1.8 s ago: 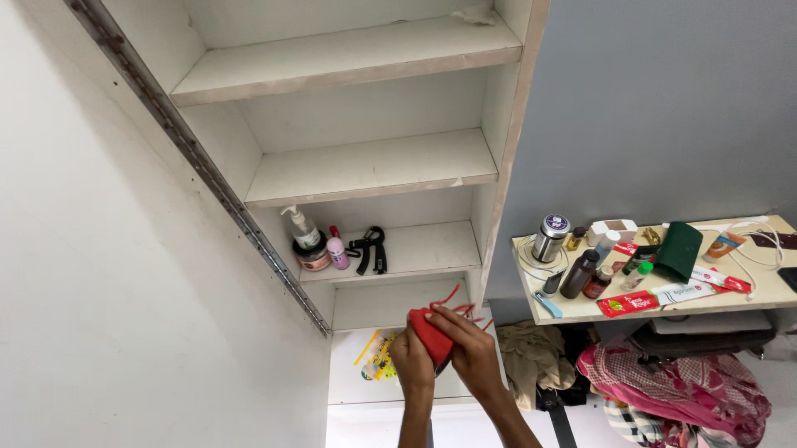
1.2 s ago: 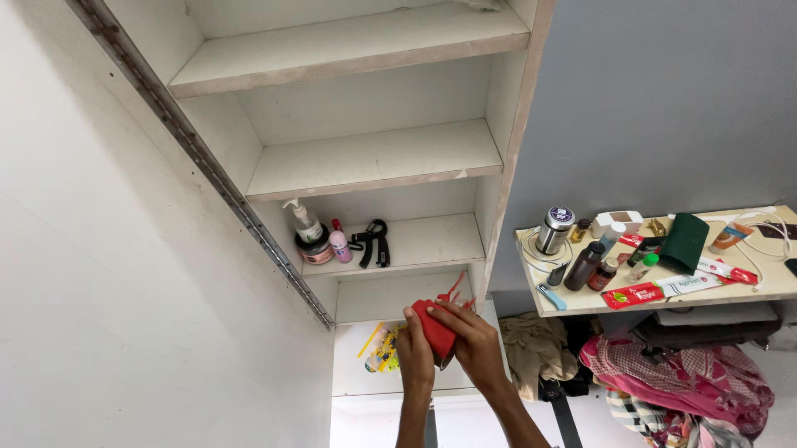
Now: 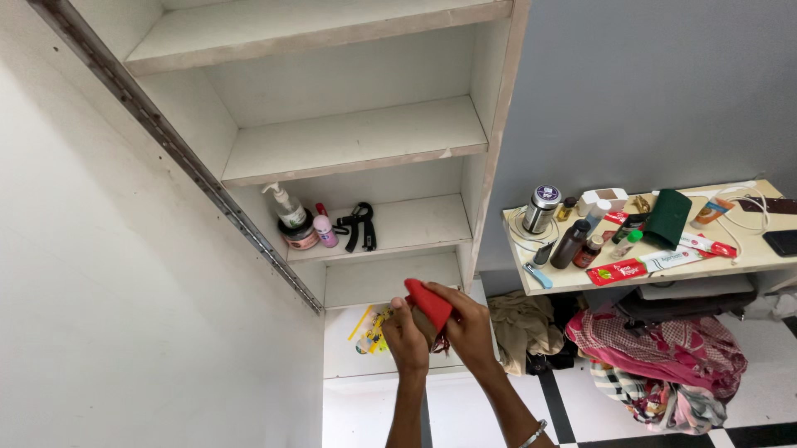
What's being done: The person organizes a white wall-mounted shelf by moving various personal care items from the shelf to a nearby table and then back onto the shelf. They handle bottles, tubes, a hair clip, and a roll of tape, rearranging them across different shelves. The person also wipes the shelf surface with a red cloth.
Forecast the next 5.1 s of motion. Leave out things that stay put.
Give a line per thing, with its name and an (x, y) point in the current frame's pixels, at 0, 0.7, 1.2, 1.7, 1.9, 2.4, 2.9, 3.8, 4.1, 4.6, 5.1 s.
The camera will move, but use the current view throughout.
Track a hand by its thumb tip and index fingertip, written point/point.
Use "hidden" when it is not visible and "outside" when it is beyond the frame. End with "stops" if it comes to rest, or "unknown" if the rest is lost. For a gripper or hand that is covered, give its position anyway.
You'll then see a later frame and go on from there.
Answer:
red cloth: (428, 302) (434, 300) (436, 296) (433, 291) (439, 305) (433, 297) (432, 298) (425, 294) (402, 299) (385, 275) (375, 227)
brown tape roll: (422, 326) (426, 323) (433, 325) (433, 322) (431, 327) (427, 323) (425, 325) (428, 324) (401, 322) (318, 301) (328, 270)
left hand: (394, 300)/(422, 321) (394, 303)/(429, 305) (405, 303)/(418, 332) (401, 307)/(427, 317) (406, 301)/(425, 323) (396, 305)/(421, 311) (390, 303)/(418, 323) (433, 312)/(423, 337) (397, 311)/(389, 342) (307, 293)/(314, 320) (319, 261)/(327, 285)
right hand: (441, 308)/(429, 282) (440, 300)/(431, 277) (446, 304)/(438, 279) (444, 303)/(437, 279) (440, 304)/(437, 283) (442, 302)/(435, 276) (440, 303)/(432, 277) (433, 311)/(427, 283) (408, 313)/(404, 293) (406, 268)/(402, 251) (378, 246)/(391, 219)

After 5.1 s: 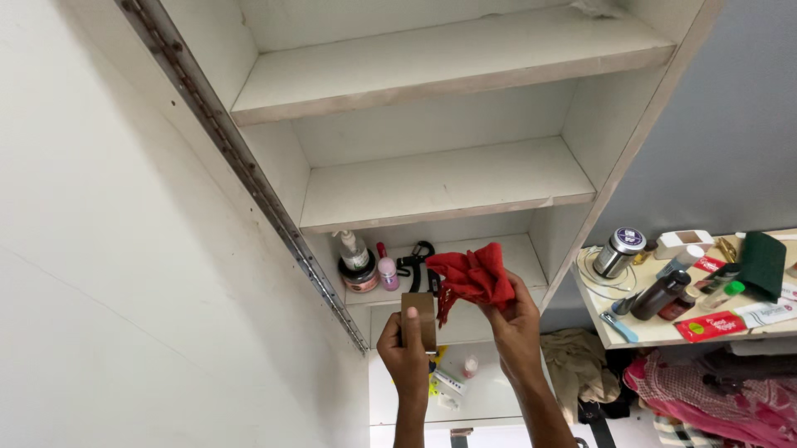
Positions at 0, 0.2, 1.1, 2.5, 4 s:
red cloth: (473, 276) (493, 252) (499, 45) (287, 79) (535, 83)
brown tape roll: (418, 321) (420, 285) (391, 176) (390, 181) (393, 182)
left hand: (410, 311)/(416, 337) (425, 283)/(418, 304) (410, 190)/(401, 187) (413, 199)/(396, 175) (413, 205)/(398, 183)
right hand: (478, 297)/(489, 267) (507, 269)/(518, 238) (499, 48)/(499, 39) (294, 88)/(290, 62) (518, 126)/(508, 97)

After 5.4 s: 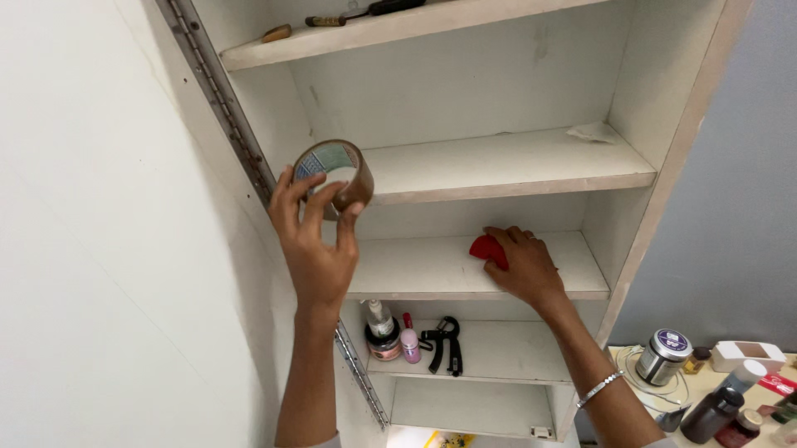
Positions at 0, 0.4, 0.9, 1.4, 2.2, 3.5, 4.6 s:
red cloth: (488, 250) (489, 250) (484, 249) (480, 251) (469, 254) (459, 261) (459, 261)
brown tape roll: (334, 178) (344, 149) (337, 147) (330, 147) (319, 151) stops
pink roll-on deodorant: (410, 346) (410, 346) (410, 346) (410, 346) (410, 346) (410, 338) (411, 325)
left hand: (361, 207)/(344, 191) (359, 165)/(342, 141) (352, 165)/(331, 131) (346, 154)/(309, 130) (388, 342)/(369, 336) (361, 366)/(368, 346) (386, 367)/(380, 336)
right hand: (489, 266)/(488, 230) (483, 262)/(490, 231) (481, 262)/(487, 233) (477, 261)/(484, 231) (471, 263)/(482, 225) (407, 351)/(413, 323) (407, 344)/(413, 295)

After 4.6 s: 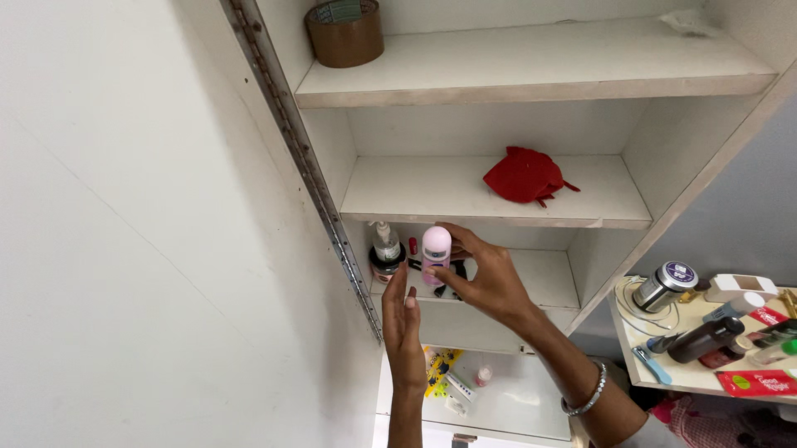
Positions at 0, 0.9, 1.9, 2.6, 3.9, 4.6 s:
pink roll-on deodorant: (436, 255) (426, 102) (410, 27) (397, 19) stops
left hand: (411, 298)/(401, 266) (397, 307)/(398, 270) (404, 304)/(405, 275) (417, 298)/(412, 277) (403, 302)/(397, 283) (395, 312)/(392, 285)
right hand: (432, 274)/(439, 223) (419, 123)/(431, 50) (403, 48)/outside (390, 71)/outside (393, 80)/outside (434, 252)/(438, 230)

